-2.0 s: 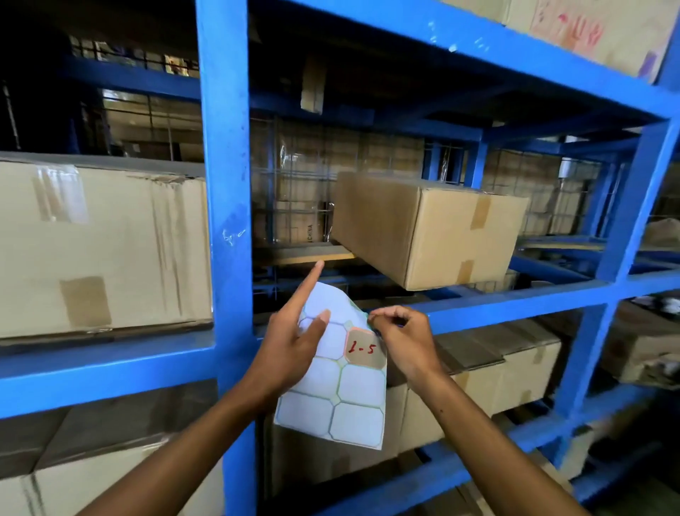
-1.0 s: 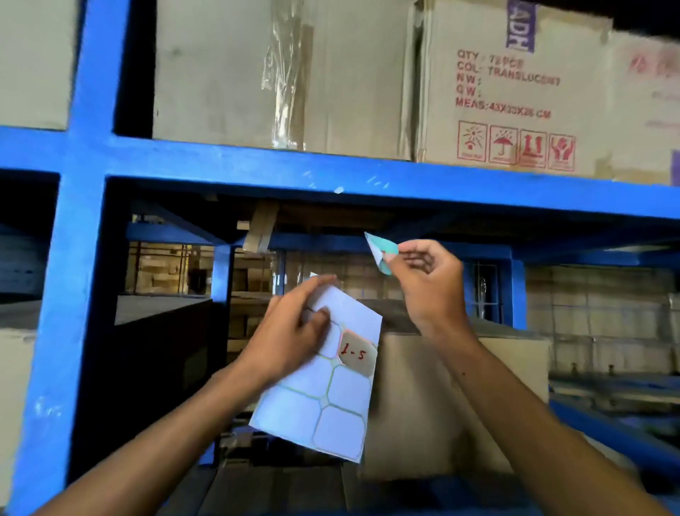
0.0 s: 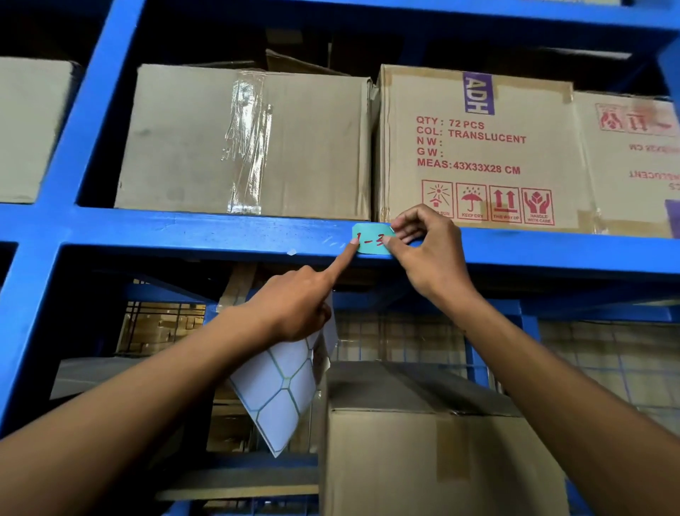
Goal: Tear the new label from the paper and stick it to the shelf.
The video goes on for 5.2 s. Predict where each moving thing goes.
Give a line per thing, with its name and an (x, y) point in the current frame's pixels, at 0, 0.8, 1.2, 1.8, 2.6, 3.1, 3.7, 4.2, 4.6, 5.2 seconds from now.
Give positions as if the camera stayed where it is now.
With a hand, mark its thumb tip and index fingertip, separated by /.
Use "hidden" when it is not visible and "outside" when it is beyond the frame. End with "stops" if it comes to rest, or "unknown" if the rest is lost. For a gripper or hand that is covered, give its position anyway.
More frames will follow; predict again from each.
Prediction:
white label backing sheet: (284, 378) (273, 376) (249, 376) (256, 383) (259, 385) (243, 381) (250, 394) (252, 391) (265, 379) (267, 394)
left hand: (325, 296)/(356, 226) (321, 296)/(352, 228) (310, 280)/(358, 227) (312, 288)/(355, 231) (314, 294)/(355, 232) (304, 279)/(357, 229) (298, 301)/(331, 233) (300, 297)/(328, 229) (312, 288)/(341, 223) (317, 296)/(347, 230)
right hand: (383, 236)/(391, 227) (383, 235)/(392, 226) (400, 231)/(410, 217) (403, 283)/(400, 232) (384, 273)/(380, 211) (383, 278)/(389, 216) (356, 285)/(341, 218) (361, 296)/(345, 234) (383, 290)/(364, 229) (401, 280)/(399, 211)

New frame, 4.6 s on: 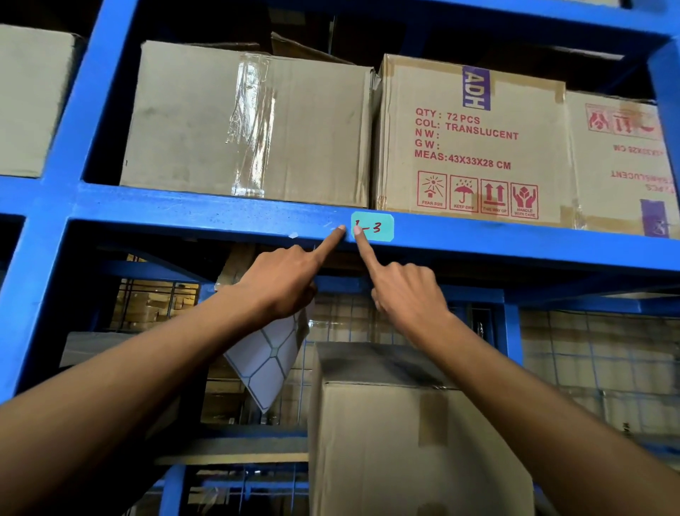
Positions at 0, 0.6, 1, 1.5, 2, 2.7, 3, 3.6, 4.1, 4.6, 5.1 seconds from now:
white label backing sheet: (268, 352) (270, 365) (290, 371) (274, 441) outside outside outside outside outside outside outside
tan label marked 1-5: hidden hidden (326, 341) (310, 394) outside outside outside outside stops
left hand: (312, 270)/(342, 210) (317, 278)/(348, 217) (270, 299)/(267, 245) (234, 336)/(231, 269) outside/(260, 477) outside outside outside outside outside outside
right hand: (378, 275)/(364, 217) (396, 266)/(397, 201) (350, 317)/(345, 302) (337, 403)/(339, 389) outside outside outside outside outside outside outside

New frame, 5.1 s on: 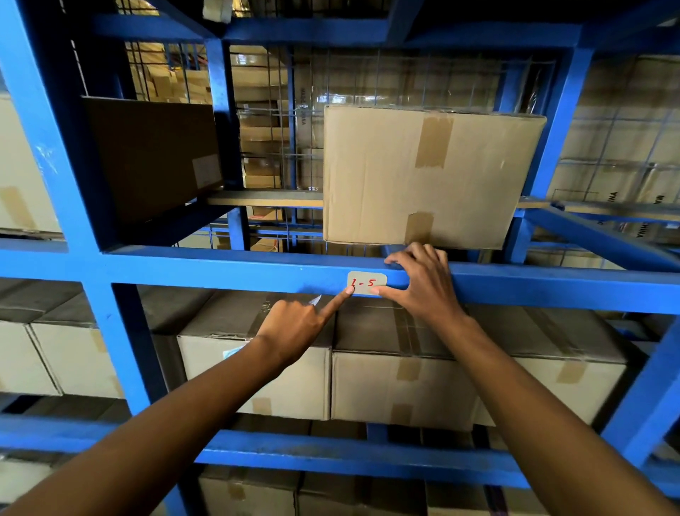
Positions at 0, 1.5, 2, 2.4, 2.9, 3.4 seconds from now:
white label backing sheet: (236, 350) (260, 388) (267, 416) outside hidden hidden
left hand: (304, 316)/(350, 277) (304, 315)/(337, 273) (284, 367)/(284, 308) outside unknown
right hand: (376, 292)/(390, 261) (371, 266)/(390, 264) (356, 352)/(378, 340) outside unknown

